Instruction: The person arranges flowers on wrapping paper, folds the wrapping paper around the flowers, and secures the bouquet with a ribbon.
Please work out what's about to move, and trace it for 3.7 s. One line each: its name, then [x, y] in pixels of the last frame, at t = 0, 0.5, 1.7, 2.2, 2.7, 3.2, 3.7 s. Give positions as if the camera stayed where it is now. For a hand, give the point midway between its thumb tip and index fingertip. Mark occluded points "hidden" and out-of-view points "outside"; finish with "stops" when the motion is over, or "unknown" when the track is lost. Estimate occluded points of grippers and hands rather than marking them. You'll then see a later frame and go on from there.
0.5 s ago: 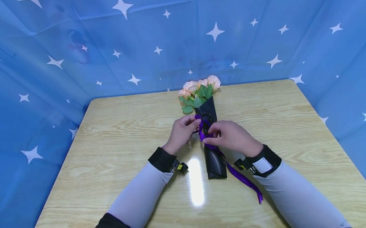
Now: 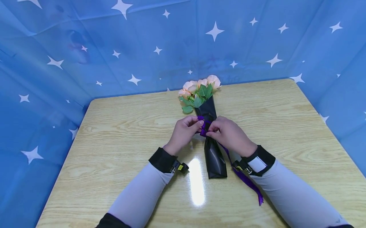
left hand: [202, 123] [206, 126] [206, 127] [207, 129] [200, 131] [197, 137] [195, 130]
right hand: [207, 134] [208, 131] [209, 126] [209, 124] [215, 121] [223, 123] [224, 124]

